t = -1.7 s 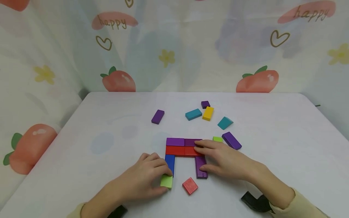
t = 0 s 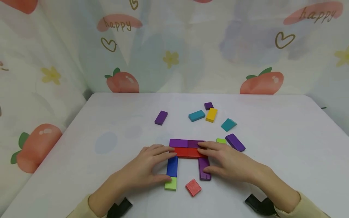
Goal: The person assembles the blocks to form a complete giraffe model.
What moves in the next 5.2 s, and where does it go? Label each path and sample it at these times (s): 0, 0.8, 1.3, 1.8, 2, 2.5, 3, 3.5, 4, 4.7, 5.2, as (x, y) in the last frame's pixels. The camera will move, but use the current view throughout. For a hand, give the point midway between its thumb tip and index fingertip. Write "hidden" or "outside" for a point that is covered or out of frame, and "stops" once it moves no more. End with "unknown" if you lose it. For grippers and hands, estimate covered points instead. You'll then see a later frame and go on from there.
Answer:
small red square block: (193, 188) (193, 188) (193, 188) (193, 188) (193, 188) (193, 188) (193, 188) (193, 188) (193, 189) (203, 182) (208, 189)

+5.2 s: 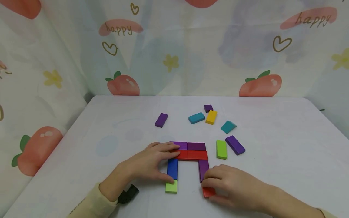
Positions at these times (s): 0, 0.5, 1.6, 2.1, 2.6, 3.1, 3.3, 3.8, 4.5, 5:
lime green rectangular block: (221, 150) (221, 150) (221, 150) (221, 150) (221, 150) (221, 150) (221, 150) (221, 149) (220, 149) (215, 146)
right hand: (209, 193) (212, 194) (211, 191) (210, 189) (214, 169) (221, 154) (222, 152) (226, 151) (224, 151) (219, 149)

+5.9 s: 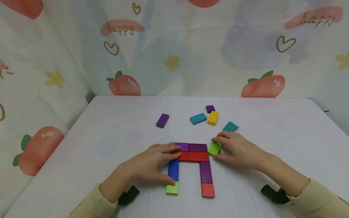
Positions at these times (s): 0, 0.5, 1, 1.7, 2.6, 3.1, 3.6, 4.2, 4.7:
dark violet rectangular block: (237, 148) (237, 148) (237, 148) (236, 145) (238, 147) (236, 142) (224, 132) (218, 131) (222, 132)
right hand: (219, 150) (219, 149) (229, 141) (240, 144) (242, 149) (240, 143) (229, 134) (223, 132) (227, 133)

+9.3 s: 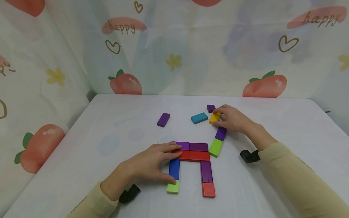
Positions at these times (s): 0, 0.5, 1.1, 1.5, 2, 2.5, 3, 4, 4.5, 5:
yellow rectangular block: (215, 118) (223, 119) (227, 121) stops
right hand: (219, 119) (226, 120) (231, 122) (231, 121) (231, 121) (230, 121) (229, 117) (205, 114) (201, 118) (202, 119)

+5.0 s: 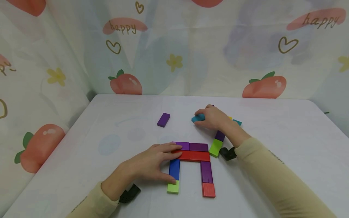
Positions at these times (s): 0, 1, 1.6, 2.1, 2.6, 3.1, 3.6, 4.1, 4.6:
teal blue rectangular block: (198, 118) (214, 107) (228, 107) (232, 112) (232, 112) (231, 112) stops
right hand: (202, 119) (217, 109) (232, 108) (236, 112) (237, 110) (237, 111) (236, 111) (233, 104) (223, 104)

